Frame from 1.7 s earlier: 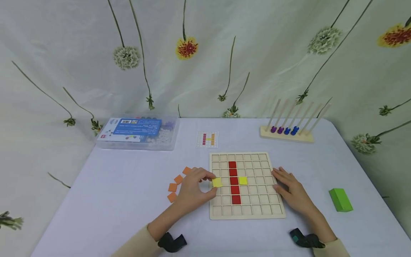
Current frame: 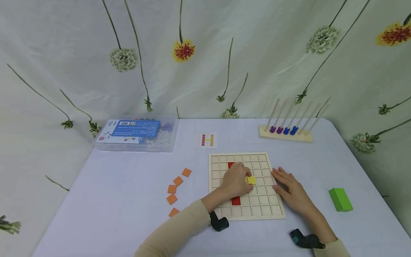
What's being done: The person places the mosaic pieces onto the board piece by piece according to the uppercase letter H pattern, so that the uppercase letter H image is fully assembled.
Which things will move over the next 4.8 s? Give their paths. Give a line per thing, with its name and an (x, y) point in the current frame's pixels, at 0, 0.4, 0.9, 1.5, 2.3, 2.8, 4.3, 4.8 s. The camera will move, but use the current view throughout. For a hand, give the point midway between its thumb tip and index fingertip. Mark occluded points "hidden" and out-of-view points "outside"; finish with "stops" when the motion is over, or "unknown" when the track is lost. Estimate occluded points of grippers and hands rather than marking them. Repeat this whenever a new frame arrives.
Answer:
orange square tile: (186, 173) (186, 173) (186, 173) (186, 173) (187, 172) (183, 168) (254, 160) (257, 163)
left hand: (242, 181) (225, 167) (184, 163) (180, 171) (178, 174) (175, 168) (245, 160) (250, 162)

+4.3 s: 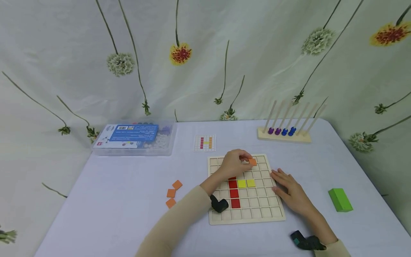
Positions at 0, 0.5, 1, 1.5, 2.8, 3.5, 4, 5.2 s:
orange square tile: (177, 185) (177, 185) (177, 185) (177, 185) (177, 185) (177, 185) (177, 185) (184, 176)
left hand: (244, 162) (248, 164) (246, 165) (247, 166) (175, 170) (170, 184) (170, 186) (176, 177)

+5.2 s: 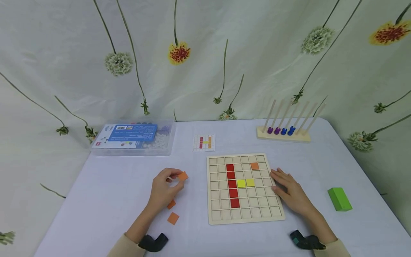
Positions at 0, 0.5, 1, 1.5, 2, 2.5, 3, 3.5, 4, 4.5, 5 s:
orange square tile: (183, 176) (211, 169) (249, 169) (258, 171) stops
left hand: (175, 177) (204, 170) (241, 169) (250, 171) (249, 173) (249, 173) (239, 170) (187, 172) (164, 186) (162, 191) (163, 192)

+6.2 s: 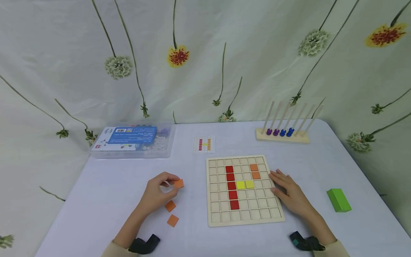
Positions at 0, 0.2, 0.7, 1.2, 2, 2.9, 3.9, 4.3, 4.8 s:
orange square tile: (179, 183) (189, 179) (229, 173) (260, 178) (259, 183) stops
left hand: (171, 184) (183, 180) (223, 174) (252, 178) (251, 183) (243, 180) (161, 201) (162, 204) (166, 204)

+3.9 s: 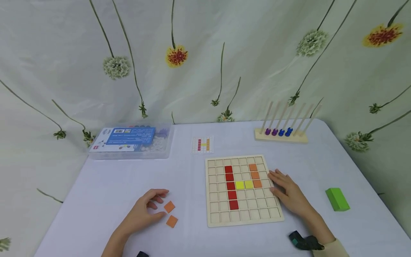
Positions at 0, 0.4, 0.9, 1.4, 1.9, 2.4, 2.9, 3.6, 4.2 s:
orange square tile: (170, 207) (170, 207) (170, 206) (170, 206) (169, 200) (188, 192) (234, 190) (259, 190) (260, 192)
left hand: (160, 201) (161, 204) (165, 205) (162, 204) (161, 200) (179, 193) (225, 191) (250, 190) (251, 193)

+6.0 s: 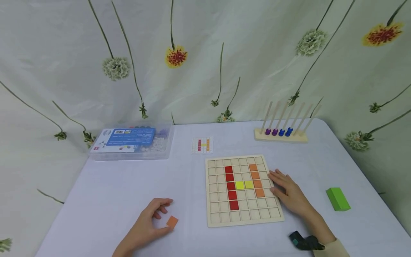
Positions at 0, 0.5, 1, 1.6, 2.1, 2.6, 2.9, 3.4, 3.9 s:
orange square tile: (172, 222) (172, 222) (172, 221) (173, 220) (177, 212) (221, 197) (246, 195) (260, 200) (263, 203)
left hand: (165, 214) (166, 218) (167, 218) (166, 219) (168, 212) (212, 198) (237, 196) (252, 201) (254, 204)

